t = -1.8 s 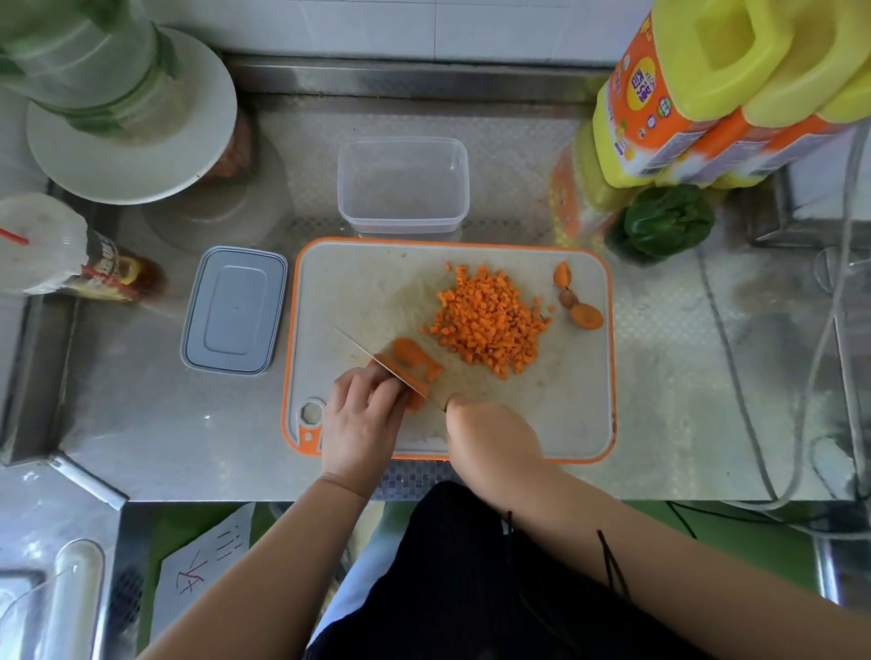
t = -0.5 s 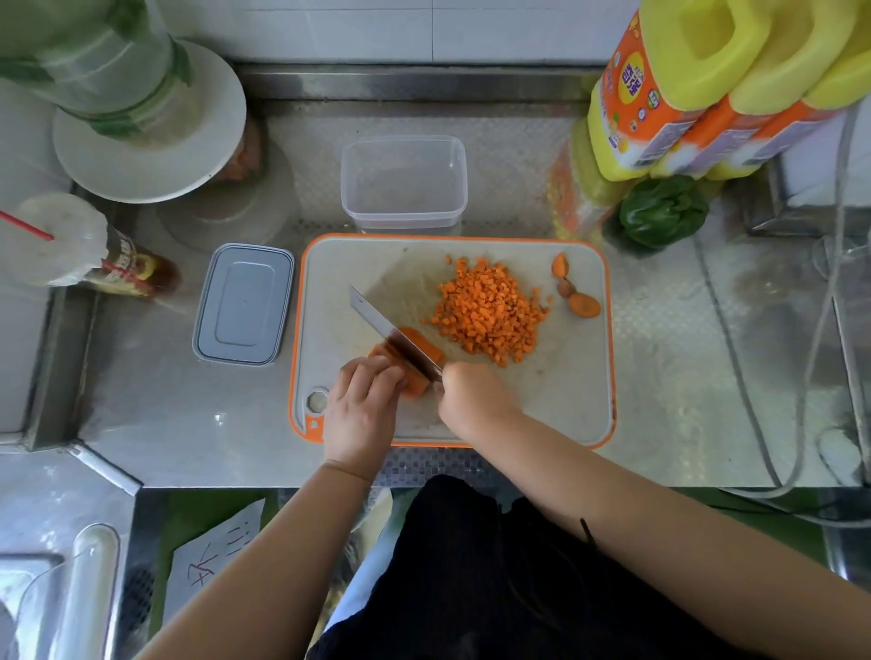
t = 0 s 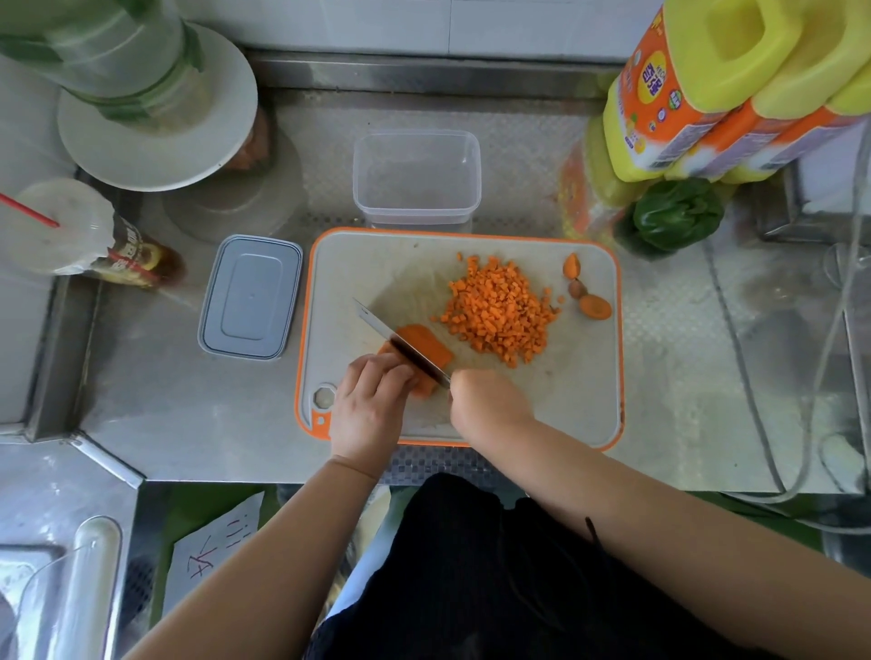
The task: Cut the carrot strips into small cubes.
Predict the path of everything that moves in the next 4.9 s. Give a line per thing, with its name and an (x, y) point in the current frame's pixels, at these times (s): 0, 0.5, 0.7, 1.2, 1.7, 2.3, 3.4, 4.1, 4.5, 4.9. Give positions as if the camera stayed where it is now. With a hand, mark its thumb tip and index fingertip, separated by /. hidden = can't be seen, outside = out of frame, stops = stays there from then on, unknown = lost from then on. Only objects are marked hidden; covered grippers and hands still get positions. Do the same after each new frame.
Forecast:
steel cleaver with black handle: (407, 348) (410, 355) (408, 364) (409, 356) (404, 341) (430, 381) (404, 365) (403, 347) (401, 369) (398, 365)
left hand: (401, 373)/(405, 368) (400, 371)/(404, 370) (402, 373)/(404, 368) (401, 372)/(406, 367) (402, 372)/(409, 366) (426, 351)/(408, 334) (402, 371)/(401, 369) stops
right hand: (473, 392)/(460, 397) (467, 397)/(459, 397) (477, 411)/(465, 409) (462, 395)/(450, 399) (459, 379)/(457, 378) (441, 388)/(450, 374) (456, 405)/(463, 412) (461, 395)/(456, 396) (462, 416)/(464, 415) (463, 417)/(458, 417)

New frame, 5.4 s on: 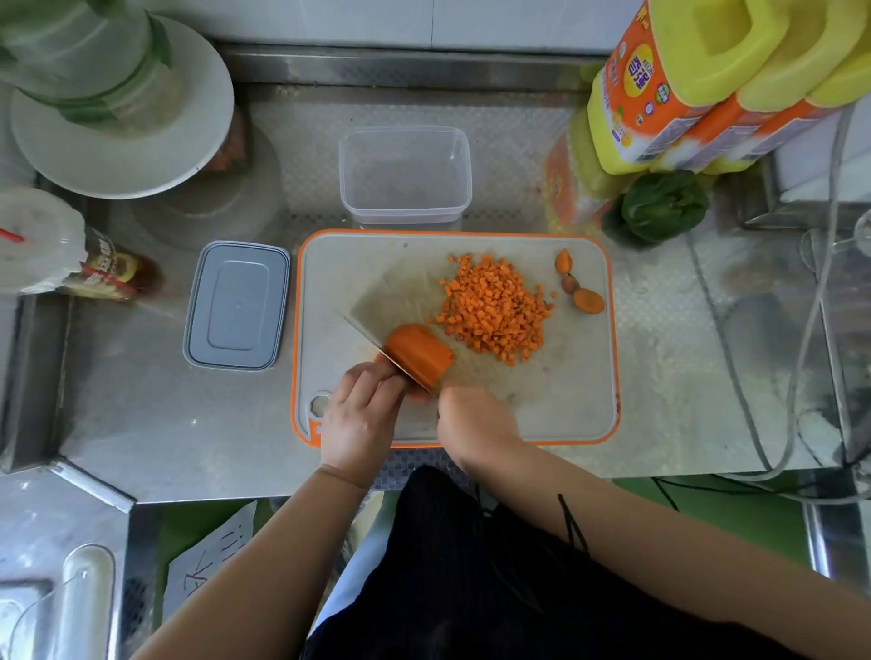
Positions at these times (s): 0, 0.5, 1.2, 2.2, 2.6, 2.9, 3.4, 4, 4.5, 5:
right hand: (461, 412)/(449, 410) (444, 403)/(443, 379) (462, 420)/(453, 407) (449, 407)/(445, 406) (443, 405)/(448, 403) (450, 413)/(451, 404) (460, 422)/(455, 410) (449, 420)/(442, 411) (452, 416)/(441, 403) (455, 413)/(445, 395)

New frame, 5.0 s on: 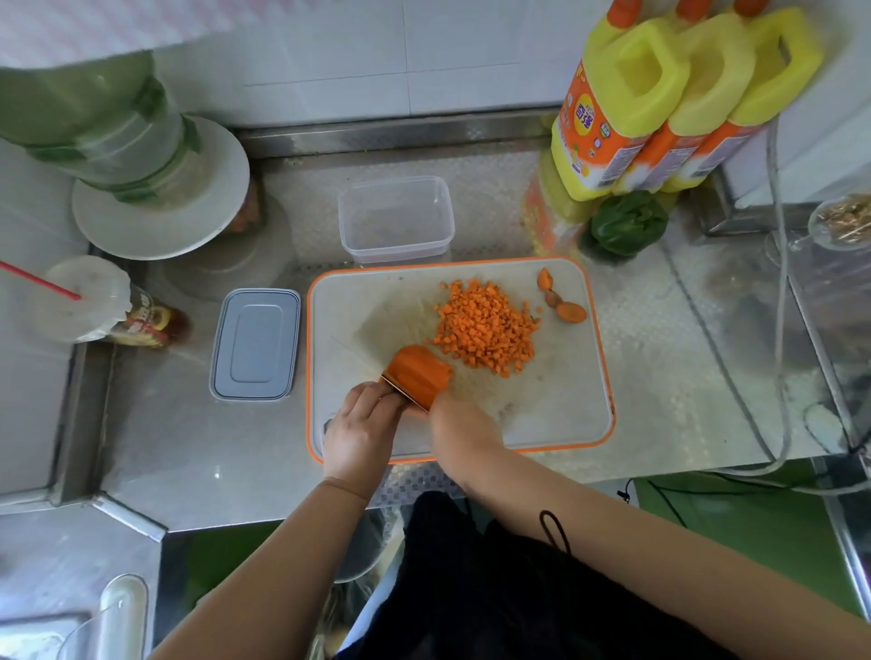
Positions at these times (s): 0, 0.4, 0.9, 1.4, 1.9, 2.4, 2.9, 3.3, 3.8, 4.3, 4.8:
steel cleaver with black handle: (397, 382) (398, 384) (420, 402) (420, 402) (414, 401) (404, 394) (401, 390) (397, 382) (410, 388) (411, 400) (394, 393)
left hand: (392, 403)/(401, 398) (397, 400)/(395, 389) (385, 384)/(405, 364) (399, 378)/(404, 362) (410, 418)/(392, 391) (389, 394)/(394, 389) (391, 388)/(391, 393) (383, 396)/(388, 395) (383, 398)/(387, 395) (403, 351)/(392, 348) (383, 396)/(385, 393)
right hand: (455, 423)/(445, 408) (453, 416)/(446, 408) (463, 390)/(471, 387) (436, 390)/(449, 394) (420, 417)/(445, 404) (449, 417)/(449, 408) (458, 423)/(456, 422) (448, 416)/(450, 423) (446, 416)/(451, 417) (448, 423)/(454, 420) (444, 422)/(446, 425)

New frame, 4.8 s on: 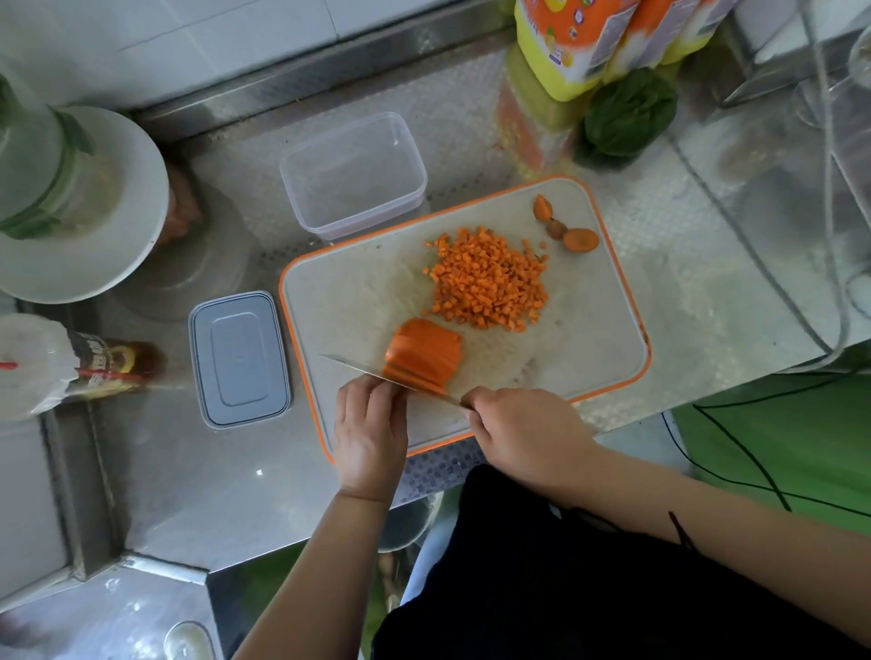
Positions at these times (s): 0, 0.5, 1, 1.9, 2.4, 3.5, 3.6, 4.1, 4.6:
steel cleaver with black handle: (406, 382) (403, 381) (393, 374) (395, 369) (401, 370) (387, 374) (386, 375) (399, 367) (409, 371)
right hand: (468, 403)/(470, 402) (481, 407)/(481, 407) (477, 404)/(467, 401) (477, 403)/(467, 400) (458, 400)/(446, 378) (473, 404)/(461, 406) (473, 404)/(460, 403) (456, 400)/(451, 384) (458, 403)/(474, 413)

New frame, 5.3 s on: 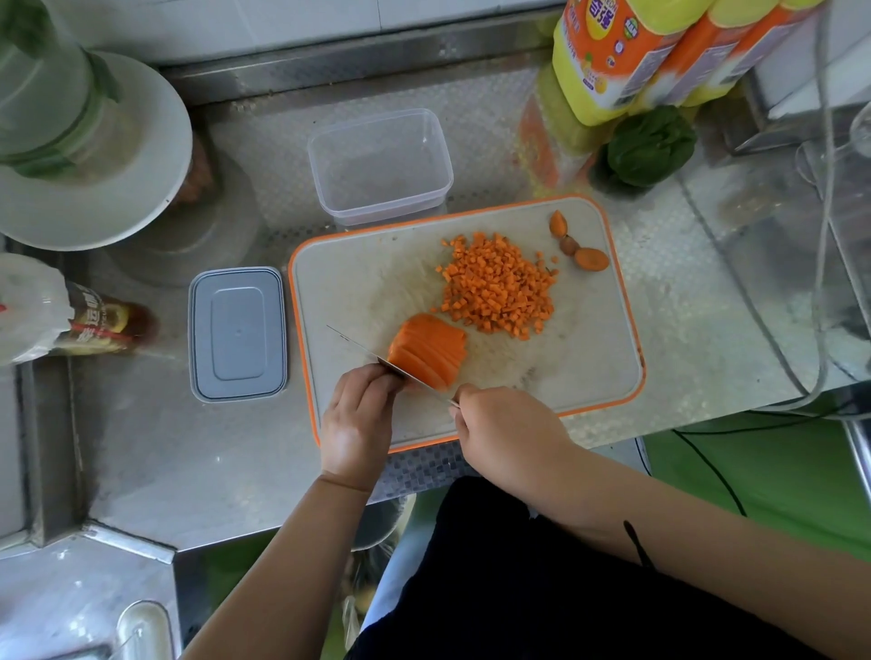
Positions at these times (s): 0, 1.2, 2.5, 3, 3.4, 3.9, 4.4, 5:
steel cleaver with black handle: (401, 372) (398, 370) (413, 353) (393, 346) (381, 345) (365, 353) (381, 366) (450, 333)
left hand: (385, 380)/(390, 375) (383, 387)/(385, 383) (378, 382)/(384, 378) (376, 384)/(384, 380) (373, 383)/(383, 380) (375, 395)/(387, 382) (381, 395)/(385, 394) (394, 381)/(381, 358)
right hand: (466, 410)/(471, 420) (442, 405)/(440, 397) (462, 384)/(489, 397) (443, 374)/(469, 386) (428, 381)/(454, 394) (418, 389)/(427, 391) (434, 411)/(421, 386) (498, 376)/(518, 391)

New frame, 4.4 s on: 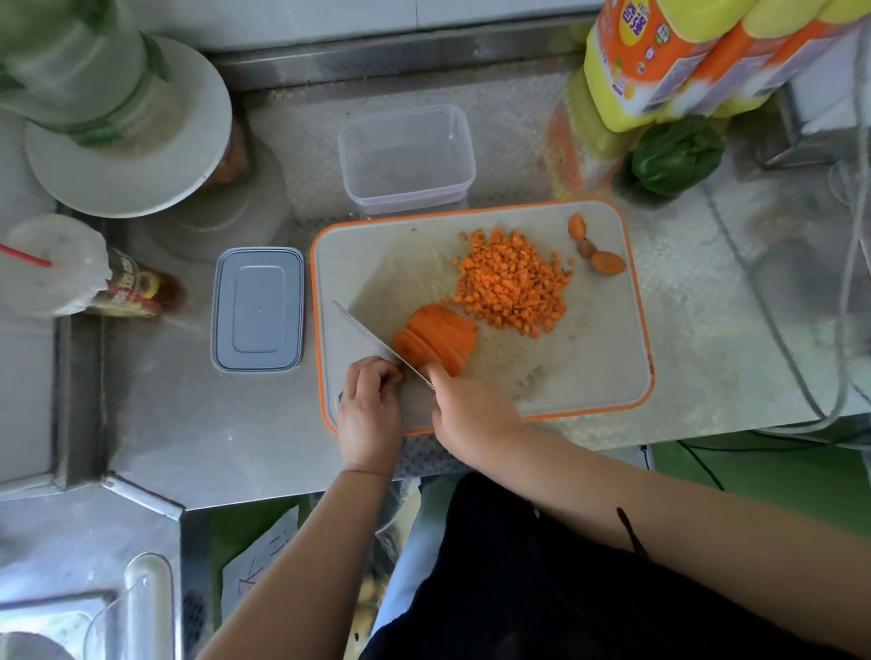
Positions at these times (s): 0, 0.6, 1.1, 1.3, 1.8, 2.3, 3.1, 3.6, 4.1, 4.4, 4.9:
steel cleaver with black handle: (389, 350) (458, 321) (504, 328) (506, 326) (511, 328) (528, 292) (566, 281) (556, 285) (542, 279) (534, 280) (541, 287)
carrot chunk: (404, 369) (410, 351) (414, 354) (416, 351) (404, 351) (425, 342) (489, 380) stops
stack of carrot slices: (438, 339) (438, 339) (438, 339) (438, 339) (438, 339) (438, 339) (451, 345) (447, 344) (423, 336) (379, 290) (376, 295)
left hand: (387, 379)/(392, 378) (400, 366)/(390, 343) (420, 364)/(401, 336) (436, 357)/(399, 333) (411, 363)/(382, 335) (426, 342)/(411, 316) (457, 400)/(458, 329) (449, 365)/(455, 293) (433, 353)/(419, 313) (392, 305)/(375, 264) (494, 422)/(479, 378)
right hand: (437, 398)/(427, 373) (502, 367)/(521, 384) (551, 373)/(562, 385) (557, 370)/(559, 378) (565, 358)/(558, 363) (555, 346)/(564, 355) (591, 341)/(582, 337) (575, 343)/(577, 350) (562, 337)/(557, 340) (555, 338)/(548, 343) (568, 342)/(562, 339)

